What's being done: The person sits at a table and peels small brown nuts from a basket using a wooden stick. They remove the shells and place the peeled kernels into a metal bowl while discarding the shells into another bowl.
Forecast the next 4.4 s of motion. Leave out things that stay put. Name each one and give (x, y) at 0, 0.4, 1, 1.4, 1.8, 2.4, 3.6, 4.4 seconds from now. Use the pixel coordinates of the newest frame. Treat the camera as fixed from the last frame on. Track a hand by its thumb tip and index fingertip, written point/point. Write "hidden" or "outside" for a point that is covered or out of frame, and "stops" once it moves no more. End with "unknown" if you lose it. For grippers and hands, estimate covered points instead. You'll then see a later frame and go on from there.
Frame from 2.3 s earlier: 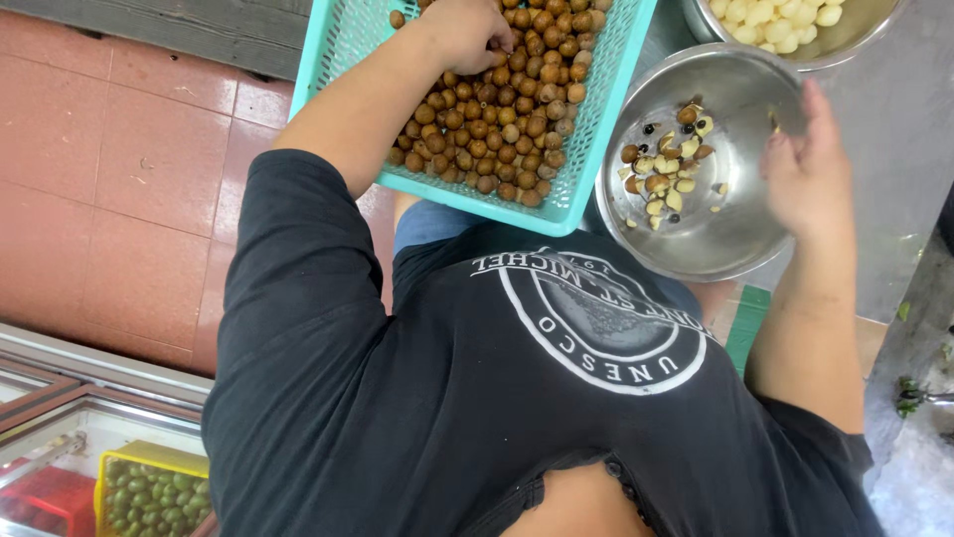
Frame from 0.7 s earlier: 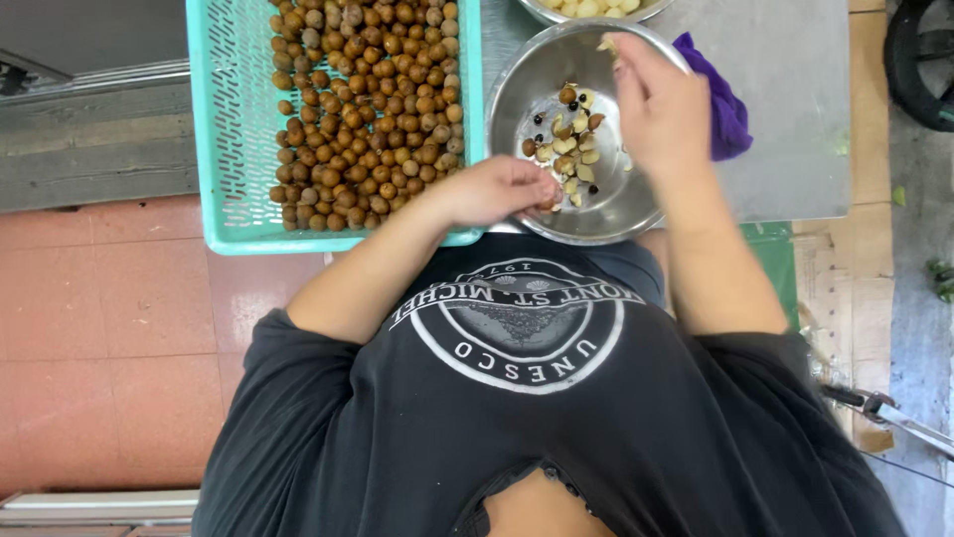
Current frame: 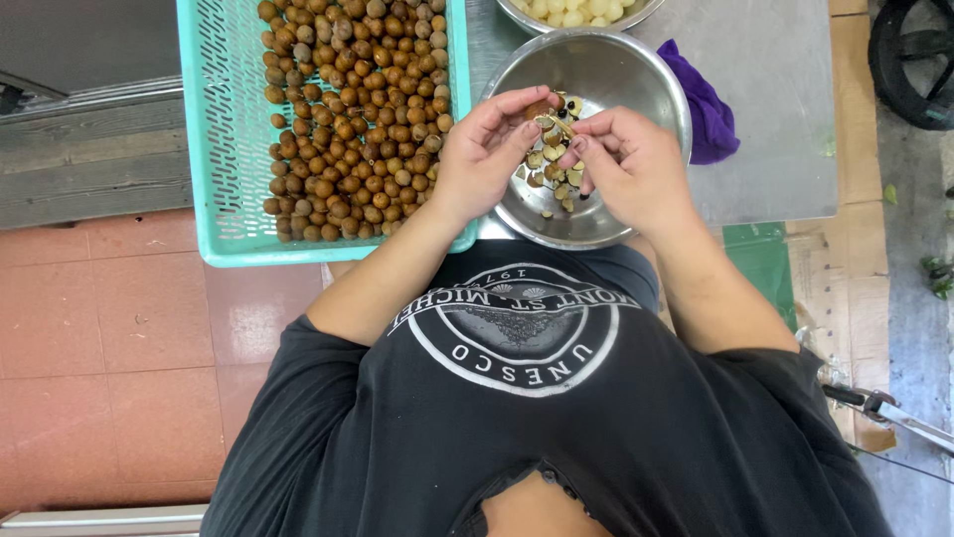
wooden stick: (572, 136) (568, 133) (624, 168) (633, 157) (632, 160) (555, 161) (598, 99) (617, 139)
small round longan fruit: (537, 110) (532, 116) (530, 142) (540, 131) (533, 151) (531, 152) (549, 128) (543, 129)
left hand: (533, 129)/(542, 93) (533, 133)/(535, 98) (526, 105)/(541, 142) (537, 134)/(538, 131) (527, 113)/(518, 158) (526, 119)/(537, 161) (533, 133)/(546, 103) (542, 128)/(548, 113)
right hand: (581, 141)/(576, 131) (569, 138)/(565, 132) (555, 157)/(566, 148) (561, 146)/(575, 144) (558, 150)/(570, 150) (556, 151)/(550, 174) (571, 113)/(568, 114) (558, 134)/(561, 119)

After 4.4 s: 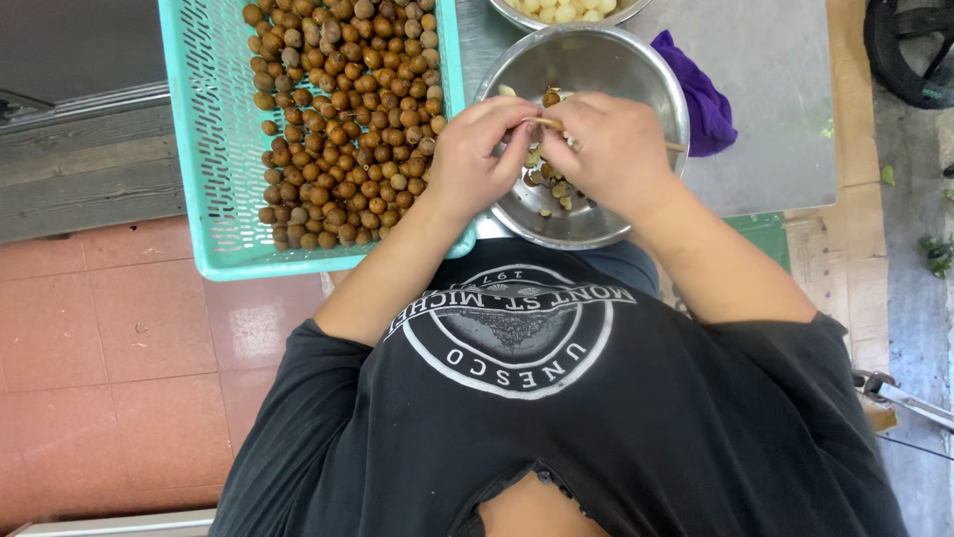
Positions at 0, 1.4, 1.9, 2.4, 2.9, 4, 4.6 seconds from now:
wooden stick: (604, 134) (584, 133) (622, 158) (622, 49) hidden (589, 129) (540, 165)
small round longan fruit: (529, 127) (540, 101) (540, 113) (590, 39) hidden hidden hidden
left hand: (528, 125)/(533, 110) (521, 93)/(532, 86) (529, 104)/(531, 98) (521, 101)/(528, 93) (413, 214)/(420, 161) unknown
right hand: (545, 131)/(547, 116) (567, 149)/(581, 92) (561, 134)/(544, 91) (608, 59)/(605, 18) (606, 25)/outside (586, 140)/(573, 122) (556, 176)/(536, 158)

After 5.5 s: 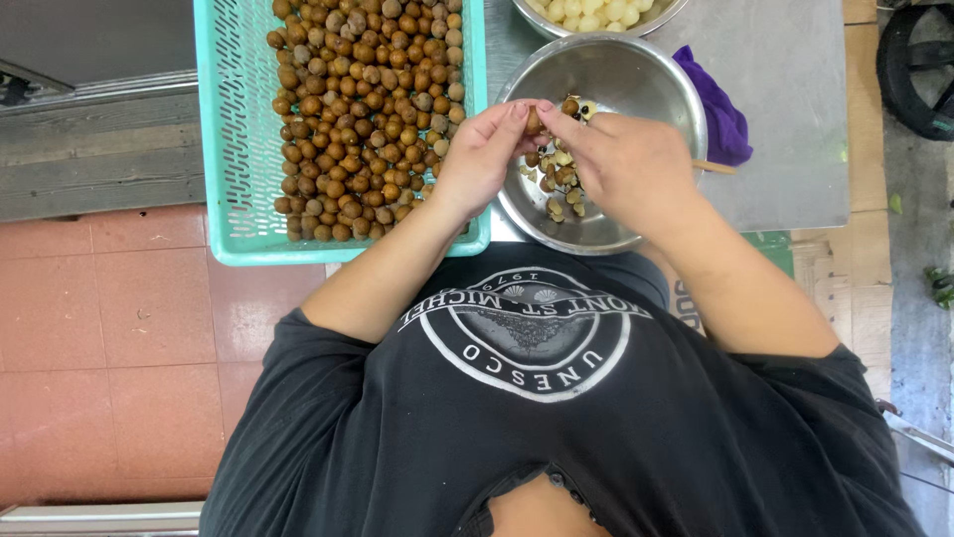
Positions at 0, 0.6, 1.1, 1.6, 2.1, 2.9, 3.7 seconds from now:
wooden stick: (641, 151) (602, 141) (576, 134) (632, 177) (646, 165) (571, 161) (631, 146)
small round longan fruit: (534, 121) (557, 153) (557, 120) (555, 133) (554, 128) (556, 157) (569, 121)
left hand: (518, 113)/(546, 111) (552, 148)/(574, 157) (545, 118)/(569, 101) (544, 116)/(558, 122) (554, 144)/(556, 110) (553, 129)/(542, 163) (556, 134)/(575, 95)
right hand: (571, 146)/(541, 112) (599, 114)/(591, 86) (590, 147)/(581, 136) (576, 155)/(579, 143) (585, 141)/(590, 133) (578, 158)/(572, 169) (575, 133)/(578, 115)

